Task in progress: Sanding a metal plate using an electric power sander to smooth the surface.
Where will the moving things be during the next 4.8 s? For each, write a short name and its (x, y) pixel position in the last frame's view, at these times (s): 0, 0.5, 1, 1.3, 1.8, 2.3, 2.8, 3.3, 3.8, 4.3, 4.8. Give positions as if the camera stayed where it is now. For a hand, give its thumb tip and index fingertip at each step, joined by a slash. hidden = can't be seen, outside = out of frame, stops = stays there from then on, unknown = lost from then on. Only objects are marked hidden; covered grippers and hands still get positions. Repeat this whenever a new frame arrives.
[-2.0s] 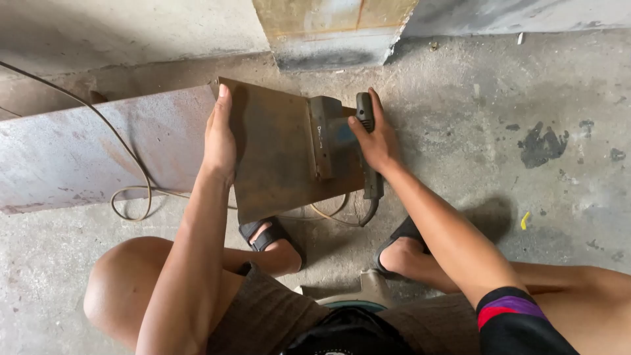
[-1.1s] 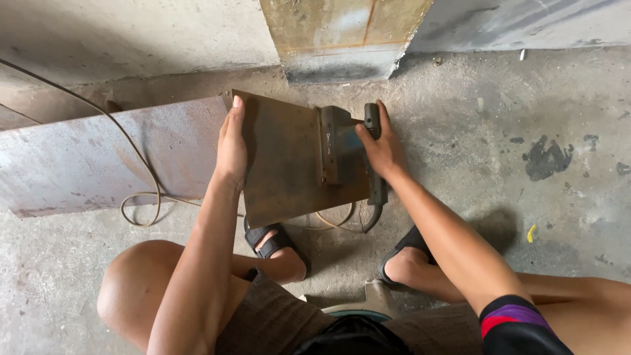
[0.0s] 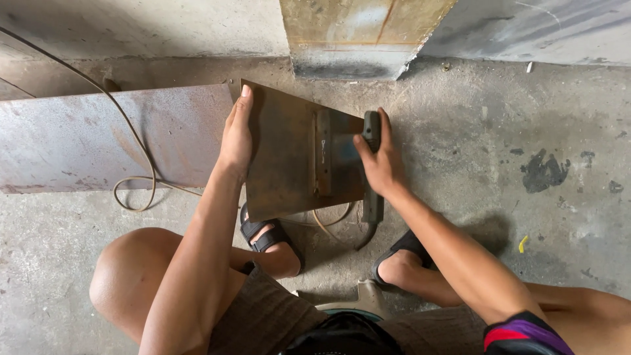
rusty brown metal plate: (294, 151) (284, 151) (276, 150) (276, 153) (275, 154) (277, 156) (277, 159) (275, 159) (276, 158) (278, 158) (282, 157)
grey-blue electric sander: (347, 155) (330, 138) (326, 176) (321, 133) (326, 168) (324, 141) (325, 134) (319, 131) (321, 136) (325, 147) (329, 139)
left hand: (246, 93)/(254, 91) (249, 90)/(245, 99) (251, 88)/(246, 100) (252, 89)/(247, 98) (253, 91)/(250, 98) (251, 92)/(246, 100) (250, 97)/(250, 100) (248, 95)/(250, 96) (247, 96)/(250, 95) (247, 98)/(249, 94) (249, 97)/(250, 90)
right hand: (350, 133)/(373, 105) (336, 114)/(366, 88) (333, 156)/(361, 121) (333, 110)/(361, 84) (334, 146)/(360, 112) (330, 123)/(357, 91) (333, 114)/(360, 84) (327, 111)/(354, 79) (330, 118)/(355, 85) (332, 131)/(354, 96) (336, 122)/(361, 89)

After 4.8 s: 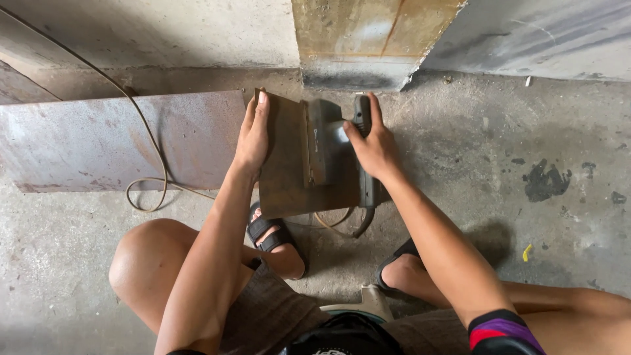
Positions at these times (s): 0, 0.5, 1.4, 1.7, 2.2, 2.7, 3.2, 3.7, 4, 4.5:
rusty brown metal plate: (291, 156) (290, 156) (298, 156) (281, 157) (274, 157) (269, 157) (269, 160) (291, 198) stops
grey-blue electric sander: (335, 141) (333, 137) (342, 134) (324, 137) (318, 136) (312, 150) (309, 140) (307, 130) (310, 139) (312, 135)
left hand: (264, 97)/(263, 94) (264, 98)/(264, 94) (263, 94)/(266, 92) (224, 92)/(268, 86) (221, 90)/(266, 81) (214, 97)/(261, 83) (215, 100)/(261, 88) (220, 94)/(262, 87) (216, 95)/(260, 88) (213, 92)/(261, 86)
right hand: (343, 124)/(366, 94) (340, 122)/(365, 88) (349, 118)/(375, 88) (331, 119)/(357, 85) (329, 114)/(357, 83) (321, 131)/(350, 97) (320, 120)/(350, 88) (322, 107)/(351, 75) (323, 119)/(351, 87) (325, 113)/(353, 82)

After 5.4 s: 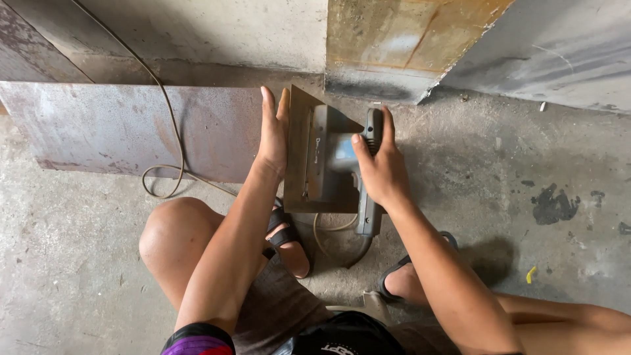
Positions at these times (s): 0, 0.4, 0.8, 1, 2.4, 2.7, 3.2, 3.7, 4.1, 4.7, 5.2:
rusty brown metal plate: (299, 153) (302, 151) (317, 153) (328, 157) (328, 162) (339, 161) (359, 109) (360, 123) (349, 140) (328, 160) (329, 153)
grey-blue electric sander: (341, 155) (345, 155) (363, 157) (375, 168) (450, 171) (449, 175) (473, 185) (472, 182) (467, 183) (407, 180) (395, 159)
left hand: (258, 89)/(283, 89) (260, 87)/(286, 88) (269, 83)/(296, 84) (274, 83)/(302, 83) (294, 126)/(285, 116) (315, 115)/(315, 106) (372, 65)/(371, 52) (373, 77)/(373, 71) (313, 84)/(308, 68) (296, 141)/(287, 123) (293, 129)/(288, 114)
right hand: (356, 136)/(385, 112) (361, 138)/(388, 115) (374, 139)/(403, 120) (388, 148)/(414, 135) (468, 163)/(497, 160) (470, 168)/(495, 165) (496, 176)/(526, 164) (496, 174)/(528, 160) (495, 172)/(520, 164) (415, 167)/(446, 141) (402, 156)/(444, 134)

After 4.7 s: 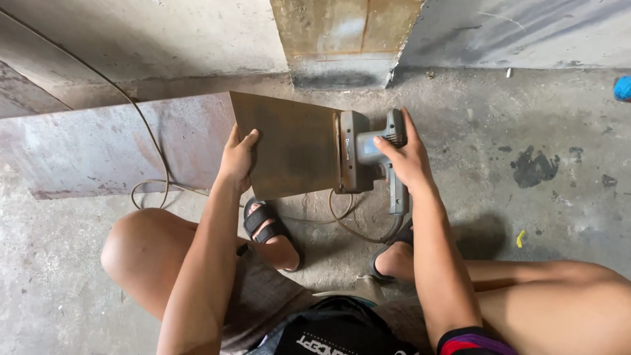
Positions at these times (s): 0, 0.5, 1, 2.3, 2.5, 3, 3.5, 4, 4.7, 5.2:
rusty brown metal plate: (292, 144) (292, 137) (290, 138) (303, 136) (305, 137) (303, 136) (303, 131) (311, 123) stops
grey-blue electric sander: (369, 151) (356, 133) (352, 143) (379, 144) (412, 137) (385, 166) (393, 183) (362, 194) (356, 196) (352, 190)
left hand: (257, 128)/(247, 113) (253, 117)/(247, 104) (256, 117)/(249, 101) (249, 110)/(245, 105) (247, 113)/(244, 108) (249, 113)/(246, 107) (254, 109)/(258, 96) (259, 96)/(265, 84) (261, 96)/(267, 84) (263, 97)/(268, 84)
right hand: (372, 136)/(401, 109) (361, 129)/(399, 103) (357, 137)/(391, 122) (397, 137)/(400, 146) (441, 139)/(407, 148) (395, 171)/(412, 151) (415, 190)/(439, 162) (381, 202)/(395, 167) (378, 198)/(390, 165) (373, 193)/(386, 158)

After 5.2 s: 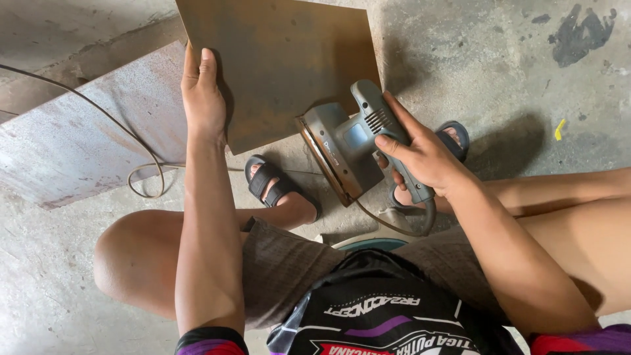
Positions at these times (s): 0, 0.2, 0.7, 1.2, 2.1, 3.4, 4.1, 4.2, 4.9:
grey-blue electric sander: (352, 143) (357, 144) (353, 147) (353, 143) (362, 142) (372, 134) (367, 131) (367, 133) (375, 141)
right hand: (379, 143)/(387, 90) (381, 142)/(391, 92) (377, 148)/(386, 97) (376, 147)/(390, 95) (381, 144)/(398, 98) (390, 132)/(408, 90) (390, 127)/(405, 90) (388, 130)/(403, 92) (392, 139)/(406, 100)

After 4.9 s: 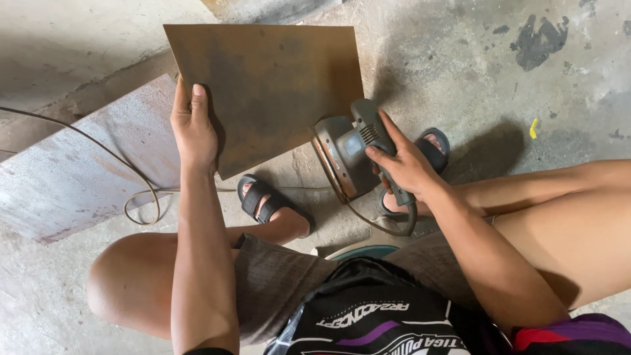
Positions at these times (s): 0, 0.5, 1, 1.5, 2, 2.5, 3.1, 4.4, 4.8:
rusty brown metal plate: (272, 89) (274, 84) (274, 85) (271, 87) (267, 89) (266, 87) (267, 89) (241, 99) (216, 99)
grey-blue electric sander: (355, 151) (346, 159) (339, 157) (324, 155) (317, 156) (314, 153) (327, 150) (294, 92) (261, 81)
left hand: (197, 79)/(183, 57) (197, 78)/(184, 58) (200, 75)/(187, 54) (188, 80)/(191, 62) (195, 77)/(199, 55) (194, 80)/(195, 58) (198, 84)/(198, 61) (175, 88)/(180, 81) (165, 84)/(197, 94)
right hand: (369, 148)/(380, 111) (361, 157)/(373, 119) (358, 157)/(370, 122) (345, 165)/(358, 115) (342, 162)/(354, 108) (343, 163)/(352, 109) (349, 161)/(357, 105) (306, 90)/(331, 63) (274, 82)/(300, 39)

